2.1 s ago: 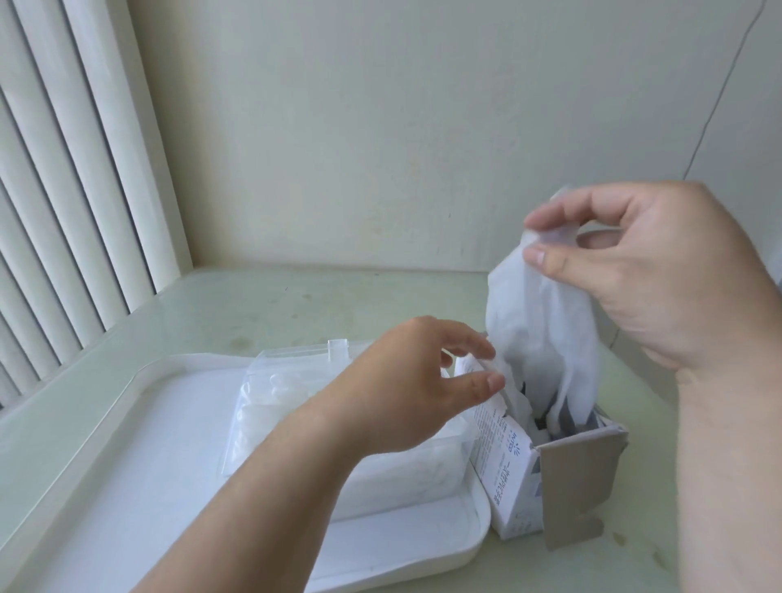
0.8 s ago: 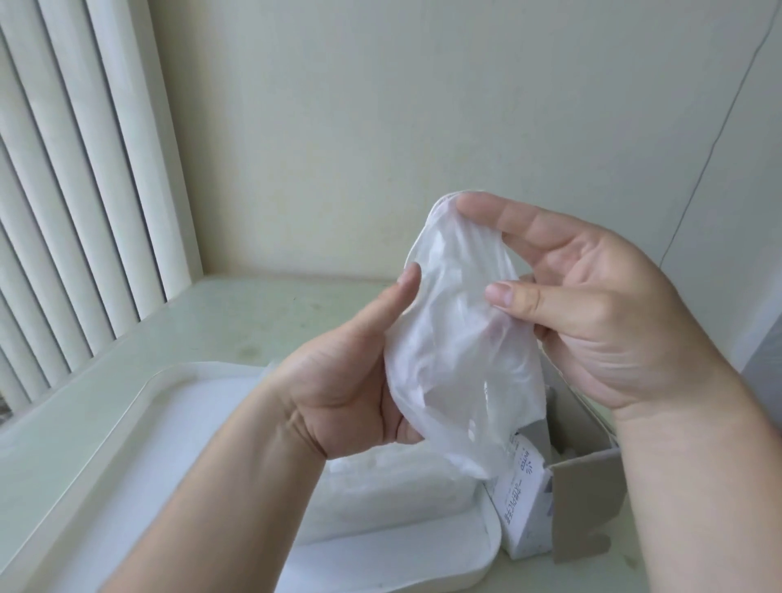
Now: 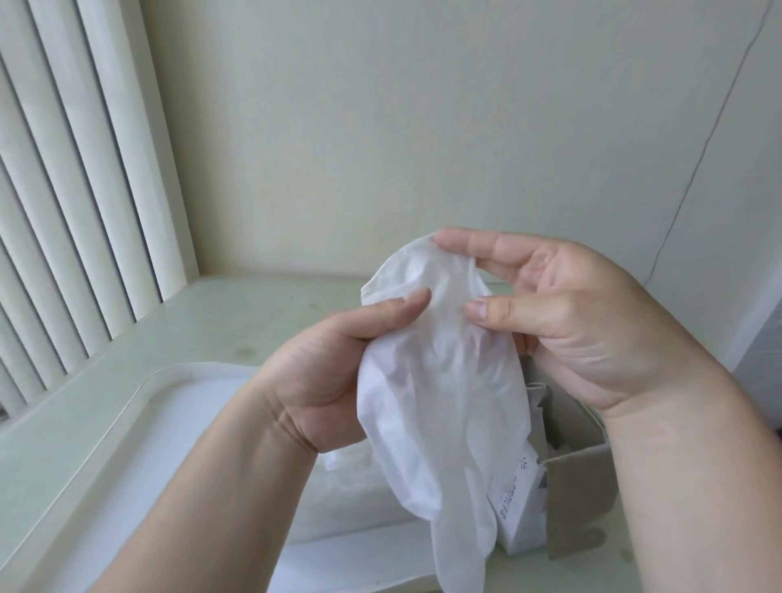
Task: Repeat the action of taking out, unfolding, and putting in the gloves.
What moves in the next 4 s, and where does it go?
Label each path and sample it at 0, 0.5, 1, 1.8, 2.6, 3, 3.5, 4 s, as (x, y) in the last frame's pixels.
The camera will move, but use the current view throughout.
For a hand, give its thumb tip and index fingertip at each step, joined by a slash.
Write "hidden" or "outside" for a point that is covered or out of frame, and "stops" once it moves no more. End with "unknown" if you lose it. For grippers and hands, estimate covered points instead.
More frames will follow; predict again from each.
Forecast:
translucent white disposable glove: (442, 391) (412, 374) (400, 386) (405, 381) (364, 365) (354, 355) (396, 404) (393, 415)
translucent white disposable glove: hidden hidden (531, 372) (496, 332) (462, 370) (440, 372) (515, 338) (445, 389)
left hand: (439, 304)/(484, 320) (366, 272)/(427, 274) (359, 280)/(413, 288) (434, 298)/(452, 286) (410, 311)/(418, 278) (396, 307)/(406, 263) (394, 302)/(430, 318) (397, 258)/(467, 305)
right hand: (467, 315)/(435, 248) (529, 370)/(510, 396) (495, 288)/(508, 303) (482, 288)/(480, 220) (488, 266)/(446, 266) (456, 300)/(406, 281) (524, 249)/(468, 230) (431, 301)/(435, 293)

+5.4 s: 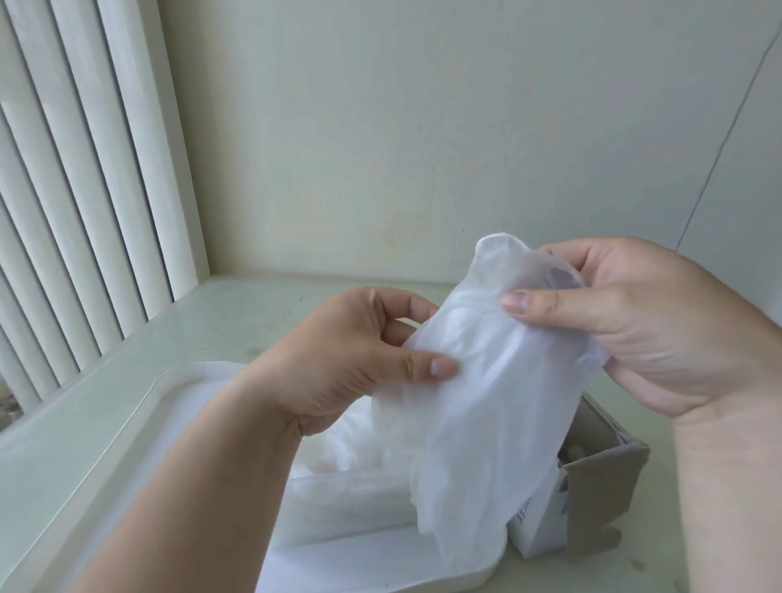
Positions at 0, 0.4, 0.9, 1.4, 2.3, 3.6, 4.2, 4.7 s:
translucent white disposable glove: (470, 403) (489, 386) (389, 332) (369, 416) hidden hidden hidden hidden
translucent white disposable glove: (495, 391) (511, 380) (407, 325) (381, 412) hidden hidden hidden hidden
translucent white disposable glove: hidden hidden hidden hidden hidden hidden (536, 385) (520, 311)
left hand: (444, 378)/(450, 343) (449, 321)/(470, 334) (350, 354)/(355, 347) (346, 393)/(333, 330) (323, 457)/(352, 438) (336, 410)/(332, 413) (452, 355)/(475, 335) (489, 326)/(488, 332)
right hand: (495, 326)/(501, 318) (486, 313)/(474, 307) (464, 308)/(470, 315) (456, 356)/(452, 318) (404, 447)/(396, 439) (524, 403)/(519, 409) (537, 334)/(544, 348) (576, 257)/(549, 273)

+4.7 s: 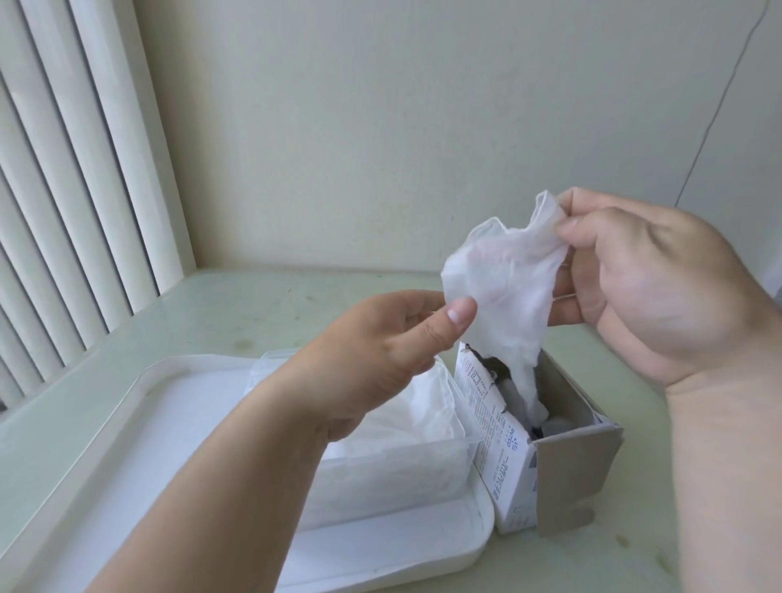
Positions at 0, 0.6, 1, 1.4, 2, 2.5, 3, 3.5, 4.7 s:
translucent white disposable glove: (503, 293) (425, 351) (406, 355) (452, 393) (455, 380) (370, 382) (365, 378) (382, 384) (354, 370)
translucent white disposable glove: hidden hidden hidden hidden hidden hidden (531, 382) (532, 302) (413, 351)
left hand: (471, 308)/(473, 317) (423, 279)/(451, 278) (420, 300)/(446, 276) (406, 263)/(454, 316) (438, 316)/(488, 321) (343, 262)/(408, 283) (335, 267)/(392, 277) (365, 277)/(411, 284) (393, 262)/(416, 260)
right hand: (558, 238)/(531, 255) (489, 241)/(462, 244) (444, 267)/(432, 266) (472, 267)/(429, 261) (461, 270)/(406, 271) (516, 355)/(481, 377) (544, 344)/(505, 330) (537, 215)/(535, 235) (481, 241)/(428, 315)

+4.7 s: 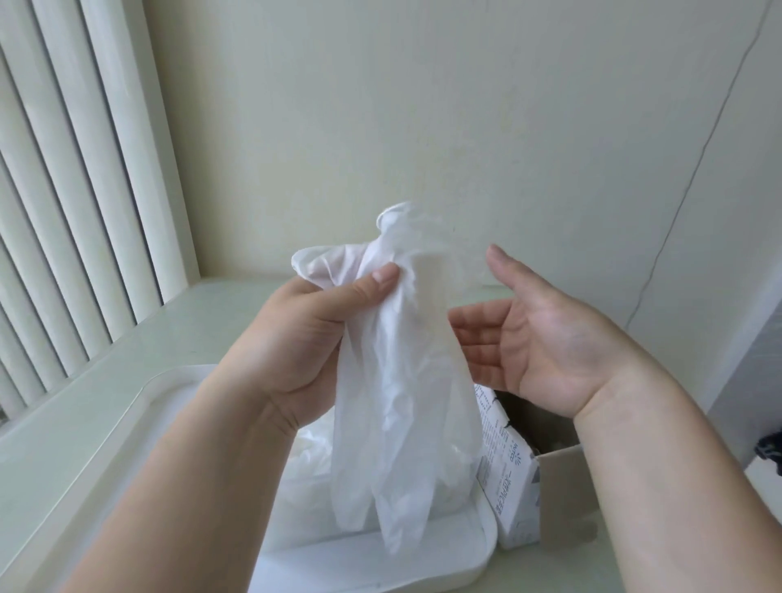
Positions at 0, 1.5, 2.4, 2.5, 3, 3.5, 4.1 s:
translucent white disposable glove: (360, 385) (430, 399) (439, 407) (448, 409) (487, 384) (342, 375) (362, 428)
translucent white disposable glove: (418, 367) (463, 386) (458, 407) (465, 408) (511, 371) (358, 369) (371, 424)
left hand: (400, 279)/(422, 277) (399, 262)/(463, 299) (431, 290)/(441, 293) (435, 281)/(451, 296) (467, 409)/(493, 373) (324, 373)/(320, 378) (324, 454)/(347, 390)
right hand: (484, 258)/(432, 329) (455, 289)/(427, 289) (450, 310)/(457, 257) (450, 329)/(440, 231) (503, 247)/(467, 263) (441, 354)/(455, 362) (408, 398)/(385, 372)

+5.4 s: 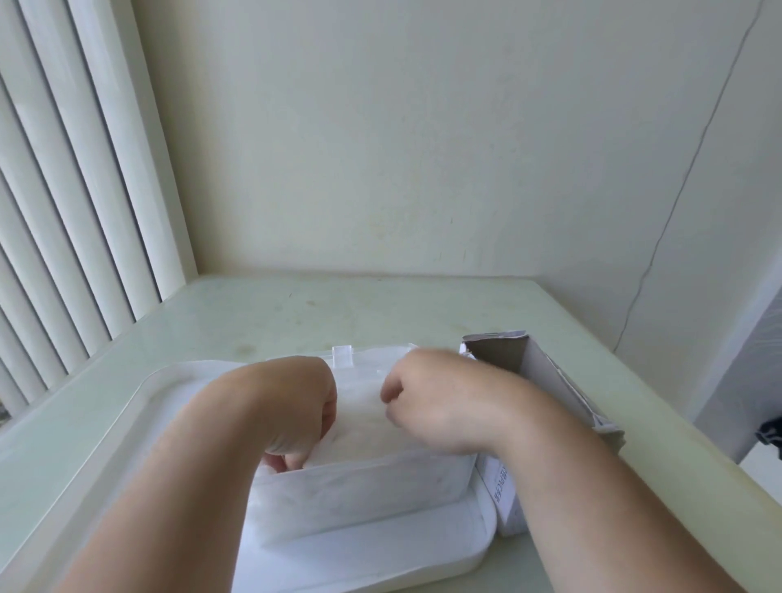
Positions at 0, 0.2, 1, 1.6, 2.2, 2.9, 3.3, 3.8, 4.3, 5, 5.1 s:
translucent white disposable glove: hidden hidden hidden (532, 345) (508, 358) (532, 315) (489, 299) (411, 308) (443, 402) (450, 378) (453, 386)
left hand: (278, 446)/(314, 448) (357, 378)/(347, 387) (447, 372)/(497, 351) (478, 350)/(474, 323) (453, 324)/(452, 334) (440, 338)/(442, 343) (543, 397)/(500, 295) (349, 262)/(373, 265) (377, 325)/(394, 242) (434, 302)/(480, 299) (454, 318)/(487, 300)
right hand: (414, 400)/(414, 424) (514, 326)/(501, 339) (502, 393)/(499, 411) (520, 267)/(506, 253) (496, 290)/(508, 282) (598, 227)/(568, 253) (538, 235)/(511, 223) (465, 291)/(486, 335) (405, 350)/(363, 344) (453, 255)/(396, 270) (445, 260)/(393, 281)

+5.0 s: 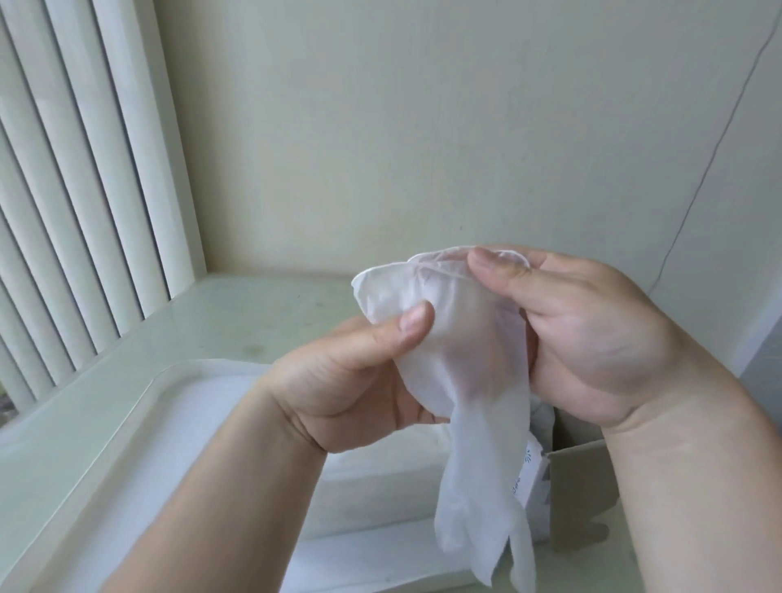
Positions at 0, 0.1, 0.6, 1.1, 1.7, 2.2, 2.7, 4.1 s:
translucent white disposable glove: (470, 385) (472, 393) (380, 370) (386, 375) (401, 385) (418, 392) (375, 383) (395, 403)
translucent white disposable glove: hidden hidden (539, 396) (542, 370) (548, 332) (469, 307) (547, 311) (498, 340)
left hand: (461, 310)/(500, 307) (479, 326)/(506, 308) (363, 262)/(417, 287) (351, 255)/(423, 291) (362, 264)/(420, 288) (399, 268)/(458, 298) (357, 267)/(403, 286) (383, 281)/(417, 307)
right hand: (477, 262)/(417, 276) (467, 268)/(414, 286) (544, 307)/(538, 341) (525, 397)/(518, 420) (522, 278)/(513, 259) (477, 328)/(462, 252) (531, 245)/(546, 277) (509, 248)/(477, 250)

